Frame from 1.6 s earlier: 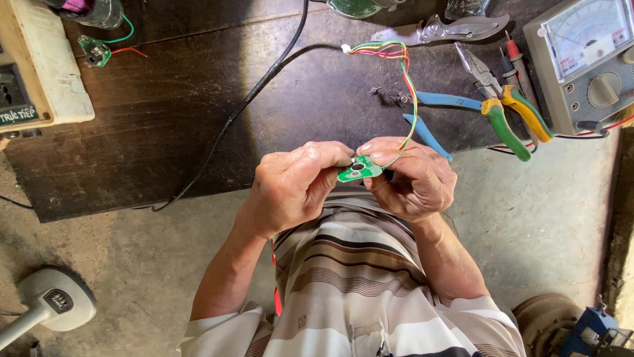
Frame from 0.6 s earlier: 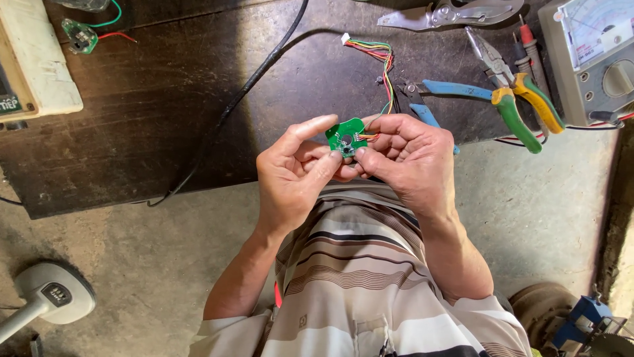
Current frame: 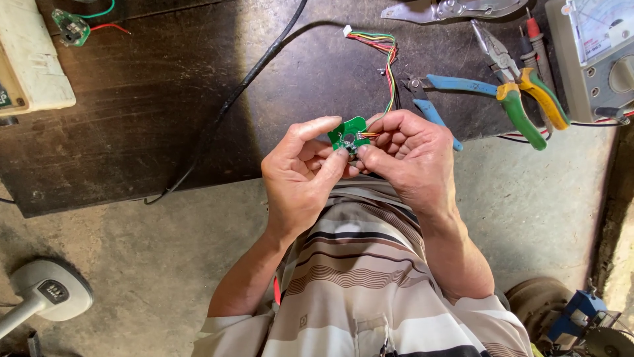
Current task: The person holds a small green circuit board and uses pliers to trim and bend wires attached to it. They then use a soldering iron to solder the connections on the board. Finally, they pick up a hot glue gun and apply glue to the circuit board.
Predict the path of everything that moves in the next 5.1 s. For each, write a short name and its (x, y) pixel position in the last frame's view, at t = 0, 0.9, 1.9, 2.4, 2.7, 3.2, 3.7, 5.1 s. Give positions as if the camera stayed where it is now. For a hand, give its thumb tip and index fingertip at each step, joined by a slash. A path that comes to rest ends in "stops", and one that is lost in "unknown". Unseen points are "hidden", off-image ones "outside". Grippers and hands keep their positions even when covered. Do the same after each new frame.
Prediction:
small green circuit board with colored wires: (350, 137) (349, 141) (334, 145) (241, 191) (216, 224) (229, 180) (284, 104) (293, 127)
blue-handled soldering iron: hidden hidden hidden outside outside (582, 135) (456, 138) (407, 142)
blue solder spool: hidden hidden hidden outside outside hidden hidden (157, 59)
left hand: (343, 152)/(336, 119) (344, 153)/(336, 127) (325, 158)/(313, 134) (236, 207)/(220, 193) (207, 241)/(189, 224) (222, 196)/(200, 174) (271, 121)/(273, 84) (185, 73)/(143, 38)

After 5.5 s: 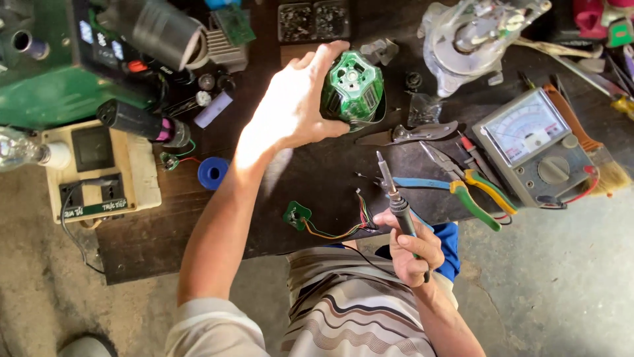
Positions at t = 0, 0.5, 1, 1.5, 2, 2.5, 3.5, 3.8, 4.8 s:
small green circuit board with colored wires: (296, 215) (296, 215) (296, 215) (296, 215) (296, 215) (297, 218) (297, 234) (293, 238) (291, 229)
blue-handled soldering iron: (402, 213) (415, 214) (414, 211) (412, 204) (374, 198) (357, 205) (340, 185) (341, 187) (336, 207)
green and silver lamp housing: (354, 89) (391, 93) stops
soldering iron stand with tray and coil: (313, 25) (313, 25) (328, 79) (313, 153) (291, 157) stops
left hand: (347, 129)/(343, 46) (375, 45)/(339, 10) (321, 30)/(307, 21) (298, 126)/(289, 106) (275, 236)/(275, 210) (294, 233)/(295, 209) (300, 242)/(293, 224) (294, 244)/(295, 230) (289, 240)/(290, 218)
right hand: (417, 255)/(400, 243) (426, 254)/(409, 240) (429, 251)/(412, 239) (438, 250)/(424, 219) (427, 234)/(389, 210) (359, 215)/(358, 203) (321, 180)/(327, 172) (322, 179)/(328, 172) (328, 230)/(330, 209)

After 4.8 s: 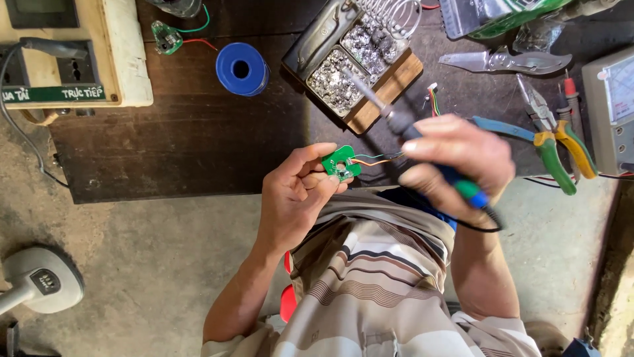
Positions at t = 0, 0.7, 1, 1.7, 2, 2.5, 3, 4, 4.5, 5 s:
small green circuit board with colored wires: (341, 165) (355, 174) (356, 177) (359, 185) (344, 175) (328, 158) (336, 153) (334, 147) stops
blue-handled soldering iron: (421, 144) (402, 177) (404, 181) (404, 191) (441, 165) (441, 121) (444, 125) (543, 130) (455, 36) (456, 38)
blue-handled wire cutters: (492, 127) (492, 127) (492, 127) (492, 127) (492, 127) (492, 127) (492, 127) (492, 127) (488, 146) (483, 165)
left hand: (335, 178)/(336, 150) (352, 187)/(349, 163) (355, 189)/(349, 167) (358, 196)/(351, 173) (344, 186)/(338, 162) (328, 171)/(319, 155) (331, 166)/(325, 145) outside unknown
right hand: (404, 173)/(410, 145) (398, 192)/(393, 184) (401, 191)/(398, 190) (394, 195)/(399, 201) (428, 175)/(438, 154) (409, 111)/(412, 104) (407, 112)/(415, 99) (518, 87)/(514, 69) (389, 3)/(457, 54) (464, 143)/(483, 137)

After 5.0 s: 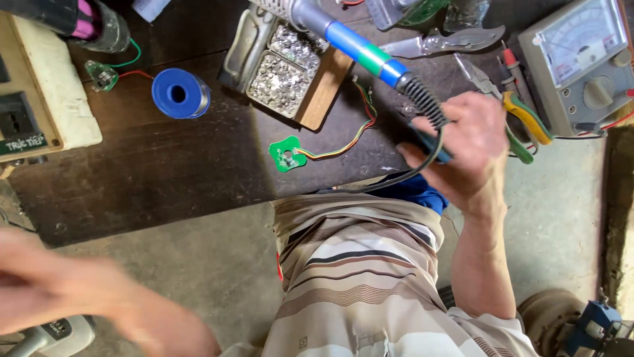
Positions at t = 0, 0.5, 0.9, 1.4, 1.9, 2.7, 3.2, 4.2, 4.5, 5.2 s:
blue-handled wire cutters: (436, 149) (432, 138) (430, 130) (427, 120) stops
right hand: (406, 132)/(423, 123) (385, 116)/(406, 87) (376, 97)/(380, 92) (391, 153)/(391, 150) (370, 176)/(367, 175) (413, 190)/(402, 180) (611, 227)/(600, 226) outside unknown

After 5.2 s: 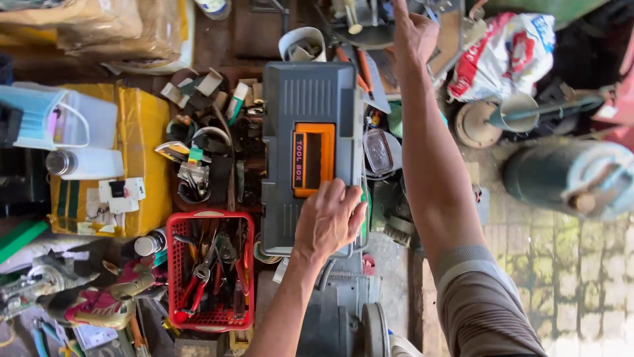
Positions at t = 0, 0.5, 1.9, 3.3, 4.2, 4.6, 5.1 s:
dark blue hot glue gun: (428, 10) (424, 5) outside outside outside outside outside
left hand: (363, 202)/(352, 195) (362, 202)/(353, 193) outside outside outside outside outside
right hand: outside/(401, 28) (436, 12)/(439, 18) outside outside outside outside outside

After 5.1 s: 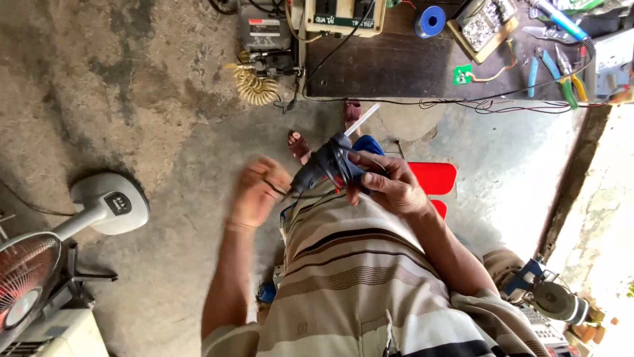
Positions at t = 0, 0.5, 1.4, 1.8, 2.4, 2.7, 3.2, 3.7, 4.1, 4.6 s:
dark blue hot glue gun: (329, 164) (332, 165) (352, 164) (336, 202) (376, 154) (386, 125) (366, 152) (376, 118) (403, 77) (388, 69)
left hand: (288, 188)/(284, 178) (309, 204)/(321, 186) (264, 158)/(301, 123) (310, 155)/(358, 150) (301, 179)/(300, 192) (232, 239)/(238, 238) (55, 211)/(61, 204) (197, 264)/(213, 271) (287, 237)/(289, 228) (311, 209)/(314, 196)
right hand: (366, 178)/(352, 152) (373, 181)/(361, 154) (383, 184)/(375, 156) (372, 217)/(351, 196) (413, 177)/(400, 148) (408, 160)/(406, 132) (382, 175)/(376, 157) (402, 141)/(401, 124) (412, 106)/(410, 111) (376, 127)/(398, 119)

